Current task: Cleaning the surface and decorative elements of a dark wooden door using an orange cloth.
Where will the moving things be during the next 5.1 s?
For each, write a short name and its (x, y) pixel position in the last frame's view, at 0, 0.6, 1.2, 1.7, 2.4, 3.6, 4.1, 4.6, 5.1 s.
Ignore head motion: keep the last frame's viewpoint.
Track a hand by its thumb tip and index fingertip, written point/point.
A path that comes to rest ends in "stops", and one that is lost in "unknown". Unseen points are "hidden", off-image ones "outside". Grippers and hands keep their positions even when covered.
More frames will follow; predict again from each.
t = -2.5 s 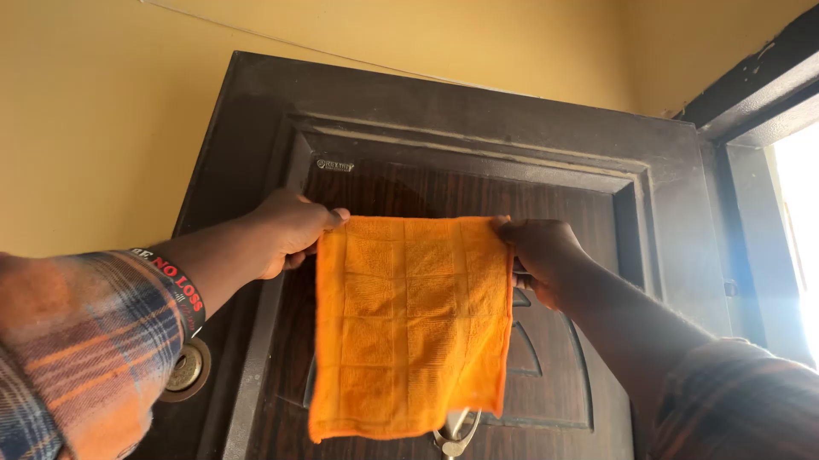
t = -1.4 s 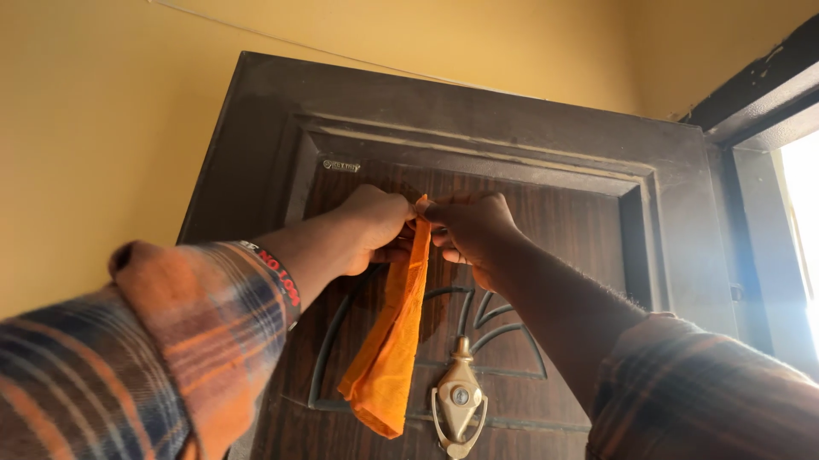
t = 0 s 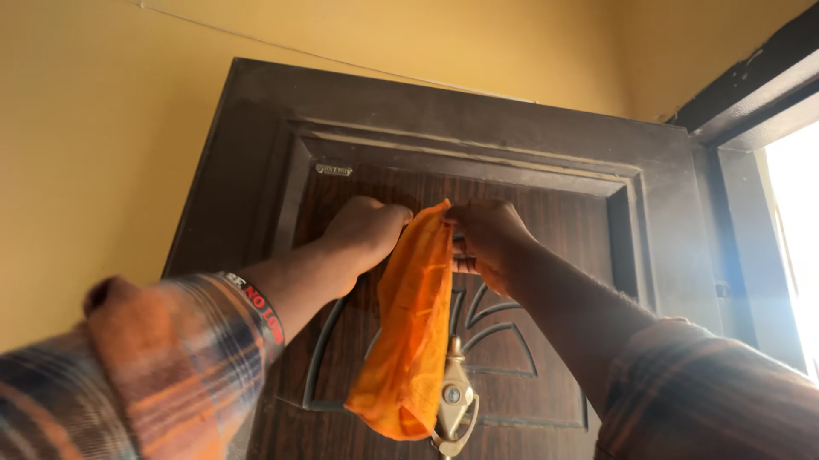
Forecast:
orange cloth: (409, 326) (444, 318) (397, 317) (384, 332) (390, 333) (416, 320) (412, 268) (429, 307) (414, 291)
left hand: (409, 214)/(407, 238) (422, 241)/(420, 252) (402, 216)/(397, 230) (406, 217)/(405, 231) (400, 212)/(396, 235) (376, 225)/(388, 262) (373, 199)/(383, 231) (428, 267)/(407, 257) (419, 232)/(422, 251)
right hand: (445, 211)/(436, 221) (460, 220)/(451, 225) (448, 241)/(443, 254) (441, 247)/(437, 257) (439, 255)/(439, 266) (446, 275)/(436, 279) (454, 241)/(439, 245) (456, 251)/(445, 228) (421, 272)/(425, 255)

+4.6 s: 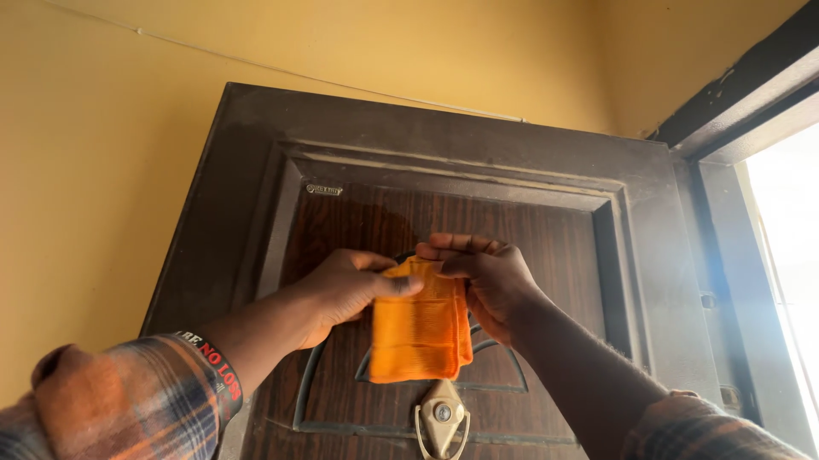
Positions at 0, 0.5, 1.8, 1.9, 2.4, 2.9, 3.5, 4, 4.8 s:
orange cloth: (418, 322) (402, 306) (415, 251) (405, 267) (427, 245) (436, 240) (419, 256) (445, 259) (436, 239)
left hand: (416, 282)/(396, 271) (406, 247)/(410, 265) (382, 269)/(377, 253) (381, 264)/(380, 248) (382, 261)/(382, 241) stops
right hand: (443, 265)/(433, 242) (408, 287)/(414, 269) (409, 278)/(413, 236) (397, 300)/(399, 263) (402, 272)/(400, 227) (406, 253)/(421, 217) (400, 276)/(406, 234) (417, 275)/(433, 234) (405, 251)/(428, 216)

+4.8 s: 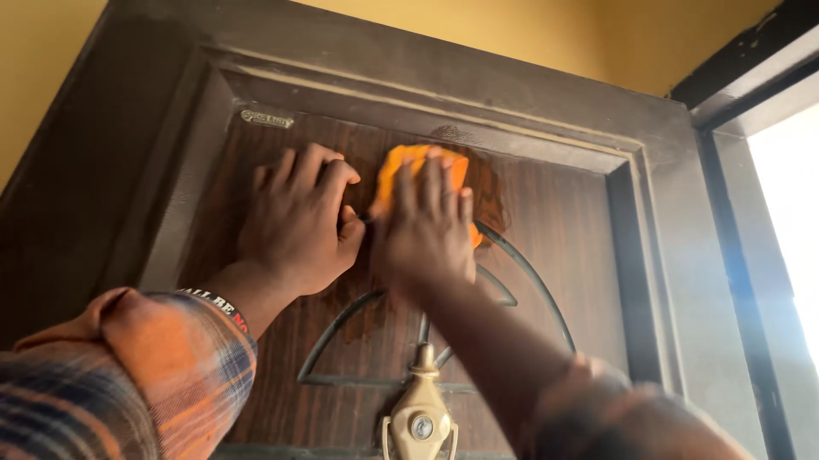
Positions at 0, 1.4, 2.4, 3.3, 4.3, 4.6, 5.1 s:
orange cloth: (426, 192) (490, 186) (498, 193) (522, 193) (553, 209) (577, 204) (567, 195)
left hand: (346, 217)/(349, 182) (364, 233)/(392, 193) (423, 227)/(418, 199) (434, 234)/(445, 183) (434, 232)/(438, 191) stops
right hand: (382, 206)/(417, 159) (458, 205)/(474, 155) (466, 237)/(479, 177) (488, 227)/(503, 188) (516, 242)/(529, 202) (545, 223)/(549, 189) (539, 220)/(542, 179)

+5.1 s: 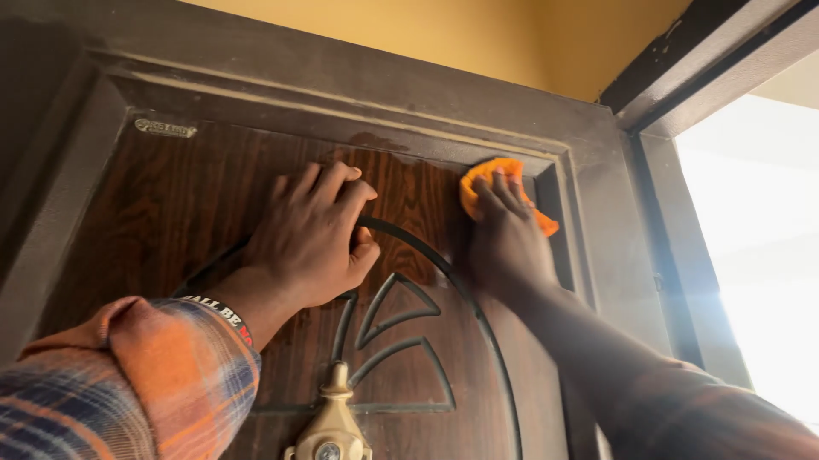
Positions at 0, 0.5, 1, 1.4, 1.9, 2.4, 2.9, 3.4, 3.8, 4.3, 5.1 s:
orange cloth: (503, 197) (488, 210) (430, 197) (296, 226) (174, 219) (181, 212) (183, 180) (174, 189) (164, 212) (170, 184) (169, 194)
left hand: (361, 238)/(363, 196) (359, 239)/(361, 196) (175, 226)/(199, 170) (123, 217)/(139, 168) (106, 205)/(125, 164) (107, 200)/(120, 157) (133, 201)/(148, 149) (120, 228)/(178, 172) (199, 212)/(187, 196) (219, 204)/(197, 130) (227, 233)/(209, 151)
right hand: (478, 222)/(479, 181) (436, 247)/(458, 200) (403, 245)/(399, 189) (298, 277)/(270, 223) (162, 277)/(133, 213) (166, 273)/(136, 210) (140, 224)/(143, 166) (171, 248)/(148, 201) (323, 222)/(339, 174) stops

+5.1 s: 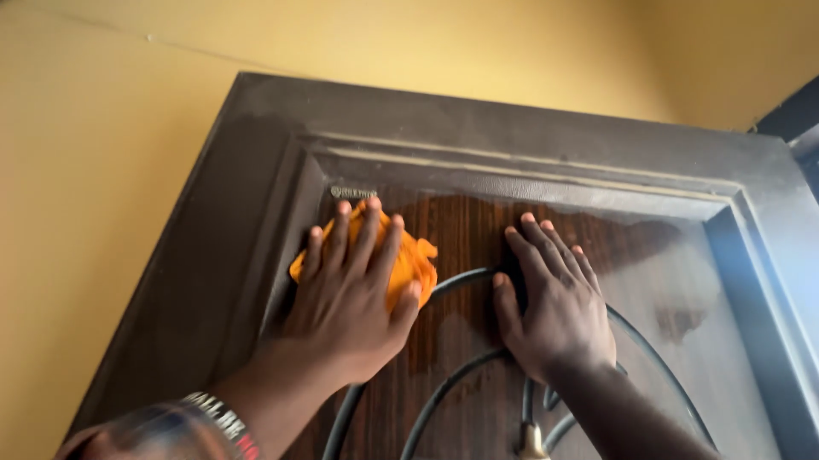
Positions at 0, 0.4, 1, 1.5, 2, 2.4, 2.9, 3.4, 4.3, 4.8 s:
orange cloth: (365, 258) (364, 243) (389, 272) (385, 277) (384, 250) (351, 232) (351, 236) (379, 247) (369, 251) (371, 243)
left hand: (415, 292)/(395, 215) (406, 273)/(397, 196) (423, 307)/(418, 231) (417, 312)/(424, 228) (412, 271)/(376, 197) (382, 267)/(363, 193) (393, 279)/(360, 198) (423, 290)/(393, 209) (428, 312)/(394, 204) (386, 224)/(367, 244)

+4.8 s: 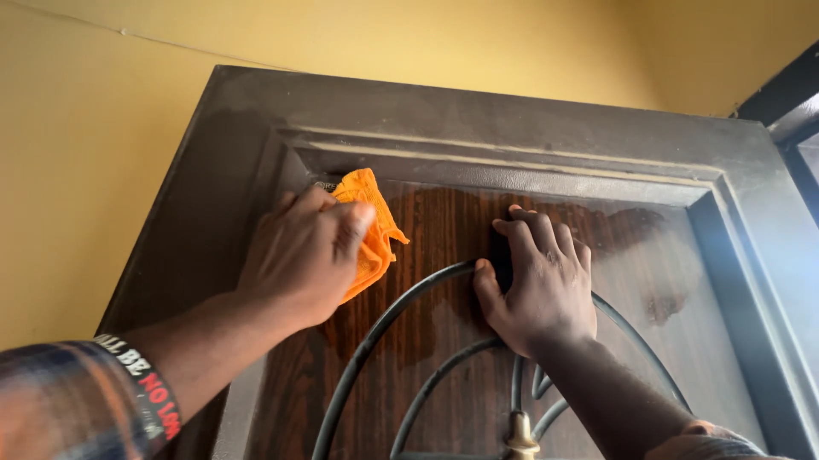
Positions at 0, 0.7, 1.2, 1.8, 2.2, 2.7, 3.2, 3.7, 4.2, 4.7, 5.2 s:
orange cloth: (354, 234) (370, 230) (362, 232) (332, 203) (342, 224) (353, 241) (341, 225) (354, 222) (395, 274) (418, 319) (359, 245)
left hand: (368, 214)/(351, 236) (462, 320)/(381, 223) (404, 318)/(380, 228) (420, 287)/(343, 205) (429, 295)/(359, 213) (349, 296)/(353, 216) (396, 285)/(350, 195) (387, 261)/(371, 204) (403, 323)/(414, 253) (391, 364)/(440, 297) (400, 313)/(368, 225)

